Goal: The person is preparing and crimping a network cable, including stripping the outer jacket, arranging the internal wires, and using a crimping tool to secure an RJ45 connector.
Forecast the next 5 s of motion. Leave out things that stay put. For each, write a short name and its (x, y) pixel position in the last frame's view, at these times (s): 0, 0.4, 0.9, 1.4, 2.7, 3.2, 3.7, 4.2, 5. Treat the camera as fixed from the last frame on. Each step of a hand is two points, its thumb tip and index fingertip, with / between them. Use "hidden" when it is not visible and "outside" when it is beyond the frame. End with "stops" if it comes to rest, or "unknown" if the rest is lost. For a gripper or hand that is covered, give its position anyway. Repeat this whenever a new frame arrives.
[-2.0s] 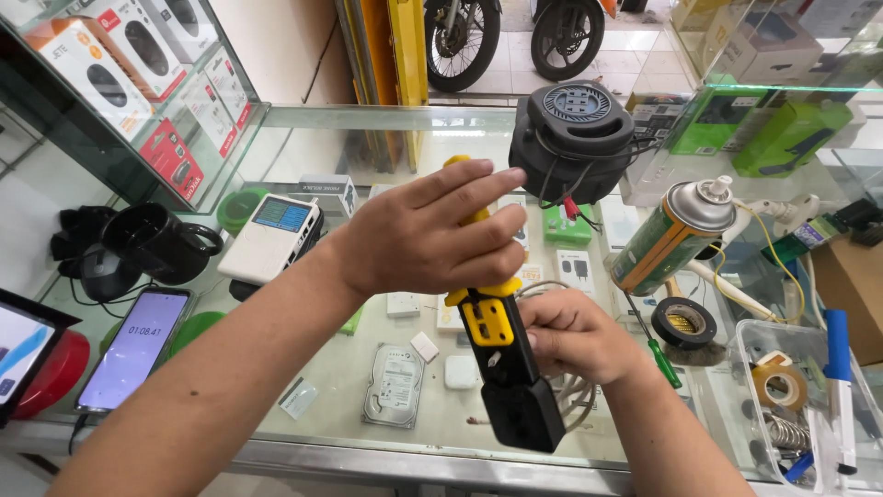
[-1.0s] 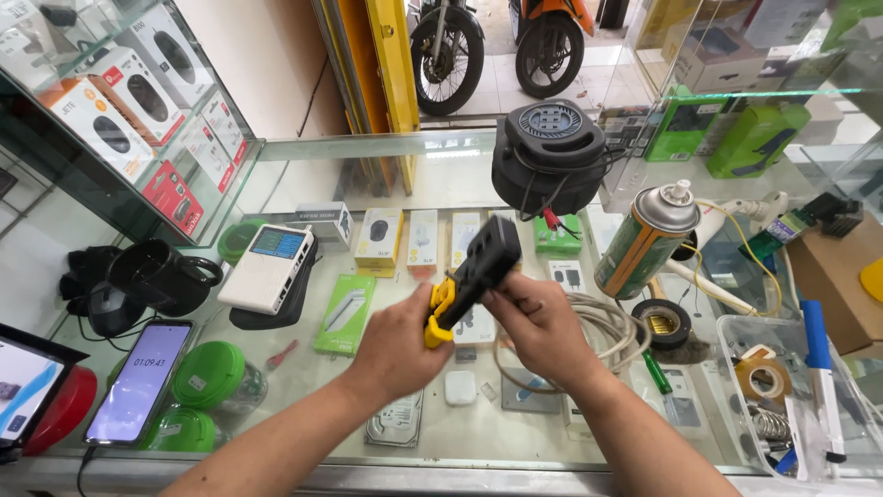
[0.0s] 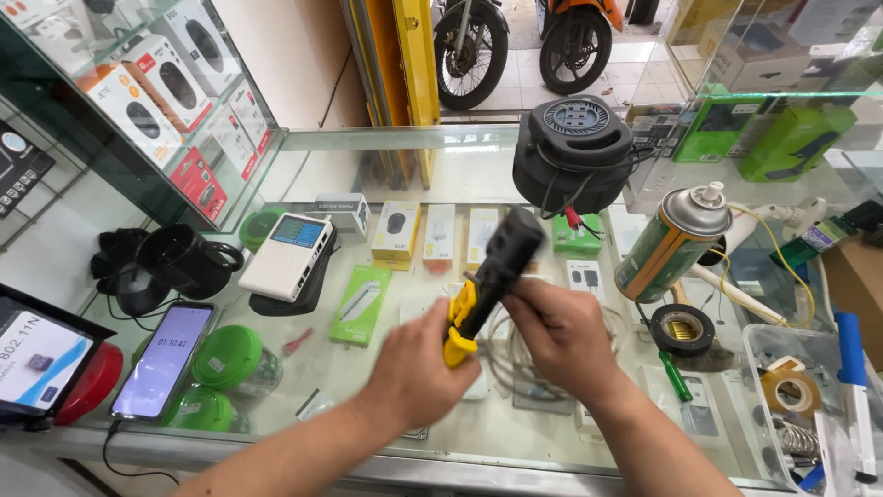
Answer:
yellow and black crimping tool: (473, 306) (460, 308) (476, 376) (481, 433) (461, 407) (457, 301) (449, 312) (387, 250) (398, 265)
coiled grey network cable: (552, 352) (585, 348) (563, 361) (546, 453) (551, 369) (516, 350) (597, 348) (591, 352) (578, 346)
left hand: (473, 361)/(457, 333) (457, 369)/(443, 352) (526, 306)/(505, 315) (558, 403)/(561, 398) (515, 375)/(521, 377) (429, 318)/(439, 274) (446, 373)/(460, 345) (401, 295)/(361, 248) (420, 297)/(374, 258)
right hand: (514, 300)/(501, 307) (490, 303)/(481, 313) (500, 390)/(473, 397) (504, 391)/(471, 396) (496, 396)/(486, 402) (506, 315)/(500, 309) (486, 300)/(487, 298) (508, 285)/(497, 292) (513, 295)/(503, 296)

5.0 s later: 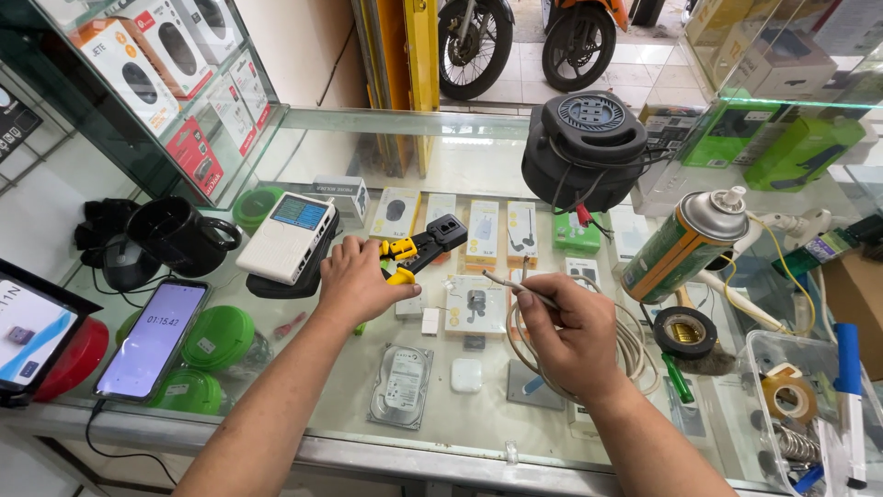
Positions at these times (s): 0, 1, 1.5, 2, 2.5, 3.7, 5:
coiled grey network cable: (593, 345) (601, 302) (592, 316) (590, 310) (584, 299) (574, 326) (562, 321)
left hand: (424, 287)/(377, 245) (501, 283)/(506, 275) (475, 266)/(484, 258) (486, 308)/(499, 311) (487, 268)/(490, 291) (477, 297)/(485, 296) (472, 341)/(482, 317)
right hand: (528, 290)/(517, 290) (516, 291)/(521, 283) (519, 291)/(522, 282) (548, 274)/(548, 264) (517, 290)/(518, 279) (505, 306)/(509, 316) (489, 329)/(492, 333)

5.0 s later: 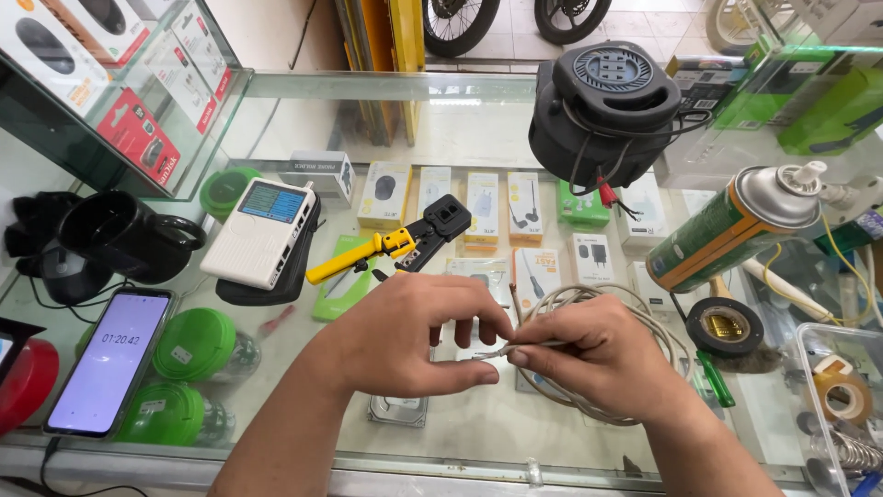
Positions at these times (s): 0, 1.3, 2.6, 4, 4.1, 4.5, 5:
coiled grey network cable: (604, 348) (584, 374) (615, 337) (596, 327) (589, 326) stops
left hand: (493, 377)/(503, 344) (520, 301)/(529, 307) (477, 347)/(481, 321) (504, 349)/(462, 364) (508, 338)/(460, 360) (519, 335)/(470, 362) (493, 337)/(486, 324)
right hand: (511, 355)/(513, 357) (543, 311)/(554, 336) (509, 342)/(507, 342) (497, 387)/(527, 349) (502, 386)/(532, 354) (514, 359)/(535, 357) (512, 351)/(515, 346)

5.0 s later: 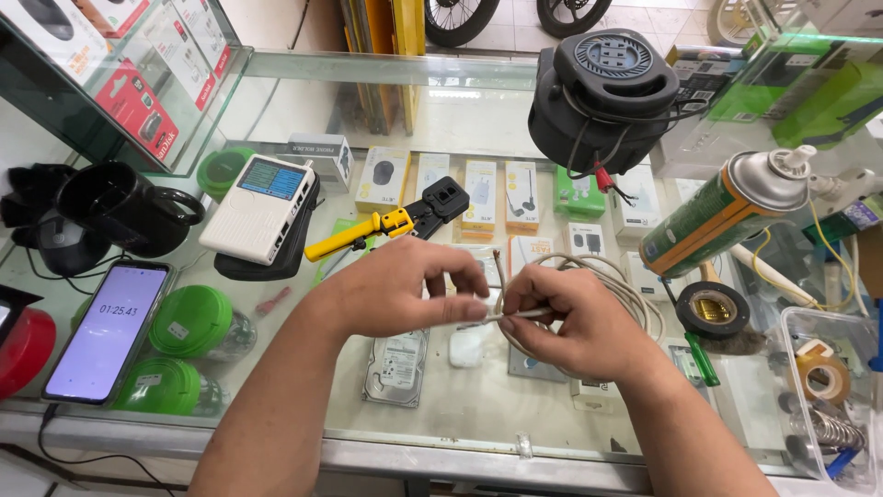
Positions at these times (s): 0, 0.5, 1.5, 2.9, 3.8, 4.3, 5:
coiled grey network cable: (582, 306) (591, 289) (592, 297) (569, 299) (521, 316) (518, 311) (513, 311)
left hand: (490, 309)/(483, 298) (448, 309)/(430, 315) (456, 262)/(420, 300) (501, 268)/(511, 257) (526, 301)/(528, 298) (519, 304)/(524, 301) (523, 313)/(523, 303)
right hand: (508, 325)/(511, 320) (498, 321)/(495, 310) (498, 306)/(497, 301) (529, 265)/(525, 260) (543, 305)/(542, 301) (535, 305)/(536, 302) (542, 309)/(544, 307)

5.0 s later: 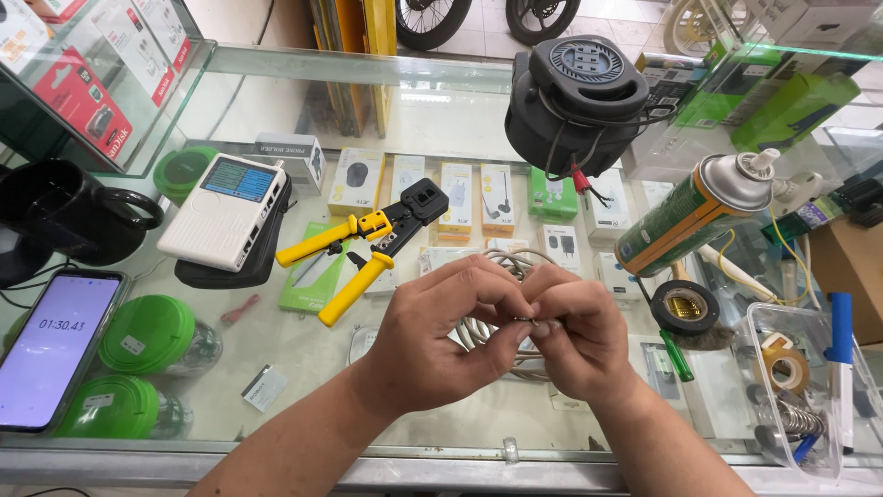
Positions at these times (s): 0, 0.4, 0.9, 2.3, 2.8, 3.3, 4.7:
coiled grey network cable: (510, 320) (511, 318) (513, 317) (541, 286) (547, 297) (554, 275) (548, 276)
left hand: (522, 323)/(524, 314) (517, 322)/(517, 326) (520, 320)/(522, 309) (433, 279)/(444, 258) (483, 269)/(488, 261) (492, 257)/(503, 246) (380, 304)/(332, 220)
right hand: (538, 318)/(541, 315) (538, 324)/(541, 325) (543, 317)/(543, 312) (504, 308)/(496, 297) (484, 309)/(483, 288) (487, 281)/(477, 282) (495, 236)/(471, 261)

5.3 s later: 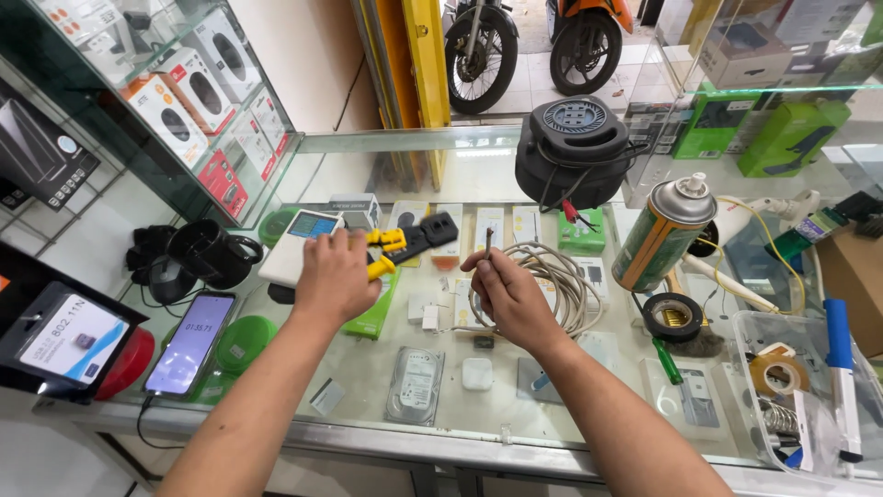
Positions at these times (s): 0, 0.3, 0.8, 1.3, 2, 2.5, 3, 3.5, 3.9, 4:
yellow and black crimping tool: (389, 246) (380, 193) (450, 240) (455, 274) (462, 280) (464, 269) (426, 244) (448, 248) (454, 264) (450, 264)
coiled grey network cable: (541, 290) (540, 288) (552, 289) (518, 256) (520, 259) (529, 299) (488, 276) (494, 276) (500, 254) (500, 248)
left hand: (377, 283)/(357, 239) (382, 248)/(356, 184) (425, 275)/(410, 197) (420, 285)/(411, 216) (436, 283)/(427, 229) (434, 302)/(430, 237) (420, 305)/(455, 266) (425, 310)/(453, 250) (420, 299)/(418, 217) (416, 295)/(414, 214)
right hand: (487, 261)/(463, 271) (476, 267)/(462, 269) (485, 261)/(475, 279) (464, 264)/(458, 286) (467, 268)/(462, 283) (461, 289)/(454, 303) (464, 280)/(458, 309) (464, 282)/(453, 300) (462, 283)/(453, 287) (464, 280)/(459, 286)

